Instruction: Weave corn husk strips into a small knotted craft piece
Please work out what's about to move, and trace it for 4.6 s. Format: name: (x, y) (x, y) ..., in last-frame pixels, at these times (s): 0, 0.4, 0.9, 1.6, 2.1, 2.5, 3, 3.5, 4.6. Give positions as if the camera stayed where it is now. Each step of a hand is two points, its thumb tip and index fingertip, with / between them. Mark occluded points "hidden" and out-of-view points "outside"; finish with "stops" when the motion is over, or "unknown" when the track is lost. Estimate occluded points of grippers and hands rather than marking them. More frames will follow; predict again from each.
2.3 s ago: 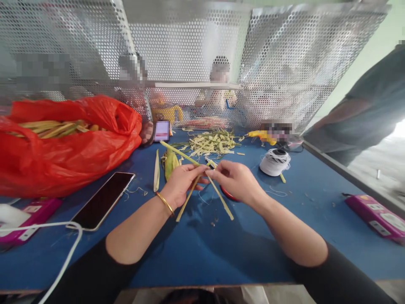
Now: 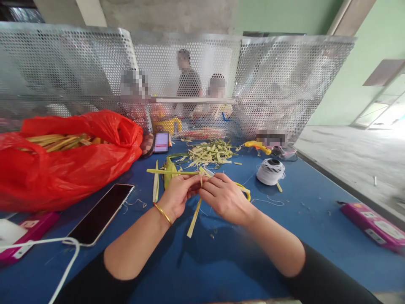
woven corn husk strips: (200, 174) (199, 173) (198, 175) (211, 186) (210, 191) (209, 192) (204, 177) (204, 179) (200, 178)
left hand: (207, 175)/(204, 178) (203, 174)/(202, 174) (201, 172)/(205, 176) (211, 186)/(215, 190) (223, 196)/(218, 201) (222, 200)/(218, 201) (211, 180)/(210, 176) (210, 181)/(208, 176) (208, 179)/(206, 177)
right hand: (200, 194)/(203, 199) (207, 184)/(203, 181) (207, 183)/(212, 195) (209, 178)/(215, 185) (207, 183)/(208, 187) (207, 184)/(208, 189) (203, 189)/(206, 198) (211, 192)/(214, 200) (205, 190)/(210, 200)

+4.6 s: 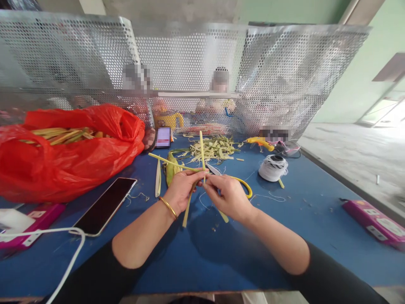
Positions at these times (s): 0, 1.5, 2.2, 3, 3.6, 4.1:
left hand: (211, 174)/(209, 171) (207, 173)/(210, 175) (208, 170)/(211, 174) (206, 167)/(209, 172) (206, 168)/(205, 172) (215, 175)/(214, 180)
right hand: (208, 184)/(212, 195) (204, 178)/(206, 181) (205, 178)/(208, 179) (208, 177)/(206, 175) (210, 176)/(206, 174) (215, 170)/(213, 176)

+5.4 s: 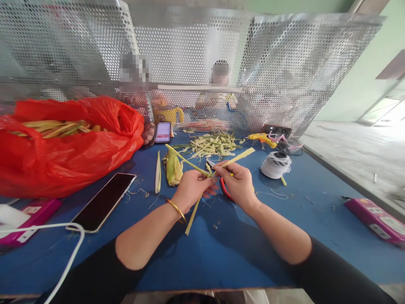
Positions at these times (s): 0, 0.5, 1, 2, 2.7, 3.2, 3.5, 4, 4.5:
woven corn husk strips: (211, 175) (210, 174) (207, 168) (203, 170) (205, 178) (201, 172) (206, 170) (203, 169) (202, 169)
left hand: (219, 177)/(216, 183) (218, 175)/(215, 182) (207, 167)/(210, 169) (207, 166)/(210, 171) (208, 173)/(211, 180) (204, 168)/(208, 169) (207, 173)/(211, 168) (212, 169)/(210, 169) (209, 167)/(210, 167)
right hand: (216, 167)/(214, 171) (217, 169)/(213, 172) (215, 170)/(211, 174) (277, 138)/(243, 153) (210, 180)/(207, 182) (210, 181)/(206, 183) (214, 174)/(212, 175) (212, 178)/(211, 181) (210, 180)/(205, 178)

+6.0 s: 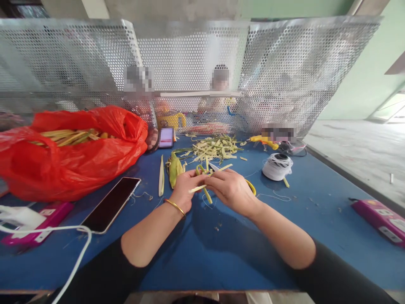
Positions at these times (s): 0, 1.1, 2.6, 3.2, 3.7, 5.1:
woven corn husk strips: (204, 175) (206, 175) (203, 169) (209, 173) (214, 181) (208, 177)
right hand: (208, 184)/(205, 186) (228, 176)/(225, 180) (217, 169)/(219, 174) (219, 177)/(223, 185) (216, 176)/(218, 179) (220, 177)/(218, 183)

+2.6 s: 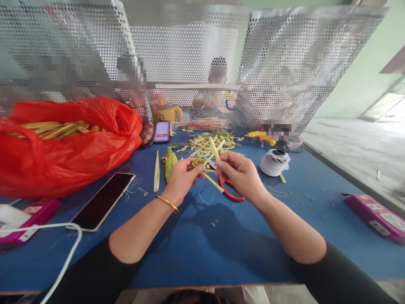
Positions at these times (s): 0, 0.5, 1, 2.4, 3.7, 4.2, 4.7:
woven corn husk strips: (201, 165) (206, 168) (211, 176) (206, 173) (198, 171) (198, 168) (197, 167)
left hand: (205, 166)/(204, 162) (208, 174)/(209, 173) (211, 183)/(213, 185) (214, 176)/(212, 181) (204, 165)/(205, 169) (203, 164)/(204, 168) (203, 161)/(202, 168)
right hand: (215, 165)/(217, 169) (216, 173)/(221, 180) (214, 172)/(215, 174) (218, 172)/(216, 178) (192, 208)/(199, 212) (207, 173)/(211, 173) (221, 171)/(227, 182)

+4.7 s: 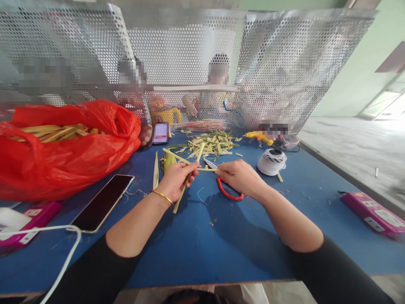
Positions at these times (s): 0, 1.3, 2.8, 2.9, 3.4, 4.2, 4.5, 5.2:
woven corn husk strips: (195, 168) (211, 179) (205, 173) (204, 164) (205, 168) (205, 170) (205, 174) (214, 189)
left hand: (201, 162)/(200, 168) (223, 183)/(211, 200) (212, 170)/(211, 177) (211, 168)/(212, 169) (213, 170)/(212, 170) (211, 169)/(208, 176) (211, 165)/(211, 178) (222, 183)/(220, 198)
right hand: (218, 172)/(224, 182) (206, 173)/(212, 179) (237, 157)/(229, 152) (242, 158)/(234, 159) (207, 183)/(209, 194) (212, 180)/(214, 190) (213, 172)/(217, 187) (222, 164)/(223, 162)

